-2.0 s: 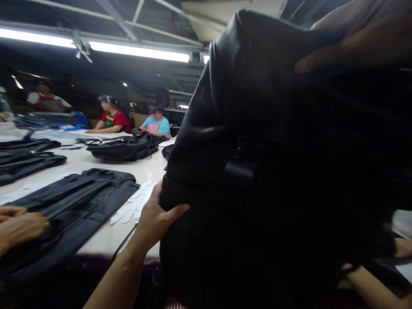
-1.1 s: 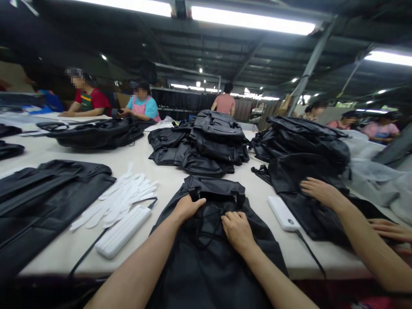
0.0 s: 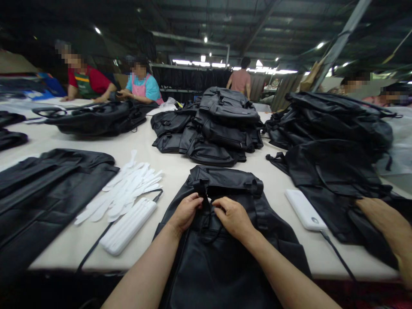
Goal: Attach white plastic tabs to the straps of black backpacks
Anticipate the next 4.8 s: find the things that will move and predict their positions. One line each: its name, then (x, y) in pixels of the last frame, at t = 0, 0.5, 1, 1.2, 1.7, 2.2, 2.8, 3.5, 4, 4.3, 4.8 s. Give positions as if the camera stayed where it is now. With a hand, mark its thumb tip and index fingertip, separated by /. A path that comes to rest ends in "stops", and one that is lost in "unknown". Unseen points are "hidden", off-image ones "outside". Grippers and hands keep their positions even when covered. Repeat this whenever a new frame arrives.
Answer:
black backpack with buckled flap: (225, 240) (221, 246) (223, 245) (224, 246) (227, 243) (222, 239) (223, 246) (221, 251) (224, 252) (228, 248) (229, 241)
left hand: (205, 200)/(206, 199) (205, 202)/(205, 201) (204, 204)/(205, 201) (199, 192)/(204, 199) (203, 190)/(208, 197) (206, 205)/(210, 199) (212, 201)/(204, 208) (213, 204)/(206, 209) (212, 202)/(207, 208) (235, 196)/(233, 197) (259, 188)/(257, 196)
right hand: (217, 209)/(212, 206) (207, 215)/(206, 209) (210, 237)/(206, 223) (206, 228)/(207, 226) (201, 250)/(204, 250) (204, 195)/(213, 203) (214, 217)/(214, 221) (201, 248)/(195, 245) (217, 297)/(207, 275) (268, 186)/(270, 195) (274, 211)/(274, 214)

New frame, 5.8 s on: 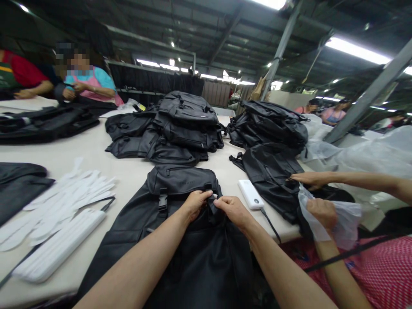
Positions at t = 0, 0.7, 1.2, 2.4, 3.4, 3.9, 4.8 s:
black backpack with buckled flap: (179, 240) (179, 243) (178, 246) (180, 229) (177, 210) (178, 214) (179, 221)
left hand: (214, 191)/(213, 197) (212, 200)/(210, 205) (212, 201)/(211, 205) (143, 197)/(150, 179) (156, 184)/(159, 188) unknown
right hand: (215, 202)/(220, 211) (214, 226)/(207, 217) (210, 226)/(206, 224) (218, 192)/(217, 177) (208, 195)/(204, 193) unknown

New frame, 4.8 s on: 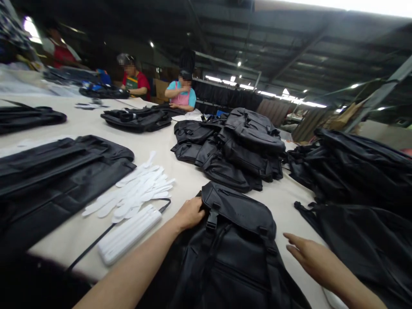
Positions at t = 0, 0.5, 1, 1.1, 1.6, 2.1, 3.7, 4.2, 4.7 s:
black backpack with buckled flap: (229, 264) (225, 273) (234, 300) (235, 300) (235, 303) (232, 297) outside outside outside
left hand: (205, 210)/(211, 203) (207, 221)/(210, 221) (248, 281)/(248, 295) (248, 289)/outside (257, 274)/(253, 283) (243, 280)/(242, 308) outside unknown
right hand: (284, 245)/(277, 236) (227, 251)/(222, 249) outside outside outside (242, 253)/(227, 283) (245, 276)/(239, 244) outside (237, 286)/(228, 255)

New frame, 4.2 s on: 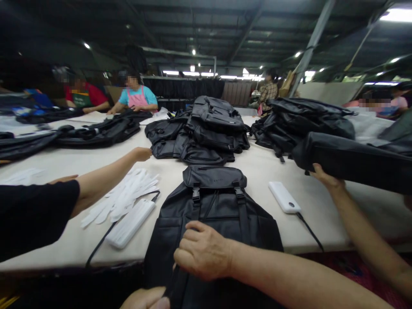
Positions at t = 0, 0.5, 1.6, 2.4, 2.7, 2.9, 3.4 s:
black backpack with buckled flap: (214, 236) (214, 229) (216, 222) (215, 221) (217, 224) (218, 225) (217, 229)
right hand: (182, 256)/(185, 252) (215, 217)/(205, 203) (226, 203)/(220, 194) (223, 192)/(221, 195) (219, 201)/(218, 197) (220, 201)/(217, 199) (227, 193)/(221, 193)

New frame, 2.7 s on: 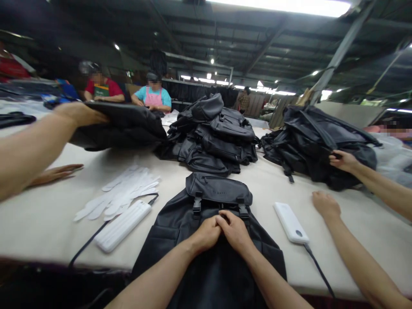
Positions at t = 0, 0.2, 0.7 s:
left hand: (224, 228)/(228, 227) (221, 232)/(225, 226) (191, 211)/(195, 204)
right hand: (219, 217)/(218, 212) (220, 218)/(217, 214) (228, 210)/(222, 208)

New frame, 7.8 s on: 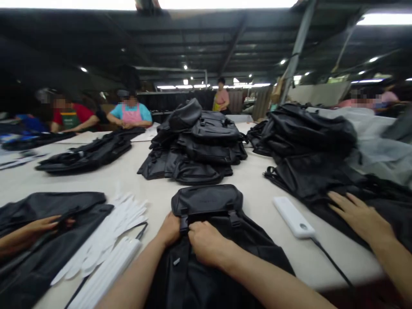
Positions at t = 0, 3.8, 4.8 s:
black backpack with buckled flap: (209, 257) (209, 257) (210, 267)
left hand: (186, 222)/(191, 216) (220, 218)/(216, 212) (167, 209)/(164, 202)

